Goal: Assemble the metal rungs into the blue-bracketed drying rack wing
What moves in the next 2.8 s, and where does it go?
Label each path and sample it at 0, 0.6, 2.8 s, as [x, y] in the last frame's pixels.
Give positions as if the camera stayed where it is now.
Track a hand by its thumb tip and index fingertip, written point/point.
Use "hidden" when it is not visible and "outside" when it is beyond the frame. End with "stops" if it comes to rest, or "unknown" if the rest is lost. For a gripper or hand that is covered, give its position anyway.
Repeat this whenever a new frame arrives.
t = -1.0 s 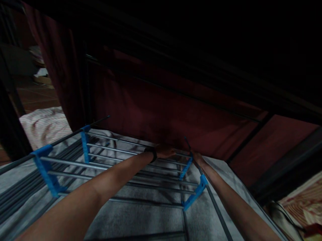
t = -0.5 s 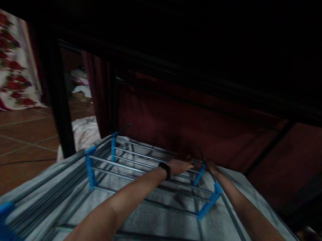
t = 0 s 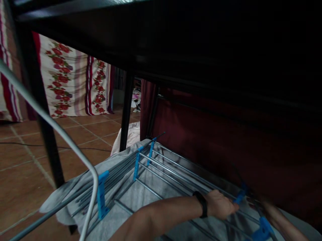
left hand: [232, 218]/[232, 216] [237, 209]/[238, 211] [262, 230]/[253, 228]

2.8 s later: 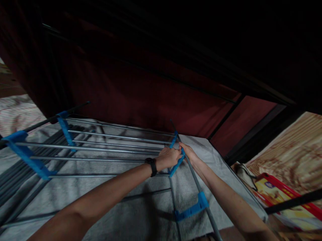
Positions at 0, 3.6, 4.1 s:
metal drying rack wing with blue brackets: [113, 164] [122, 166] [110, 174]
left hand: [181, 157]/[178, 158] [77, 108]/[60, 109] [95, 191]/[98, 178]
right hand: [178, 141]/[180, 149] [171, 132]/[174, 130] [138, 155]/[138, 144]

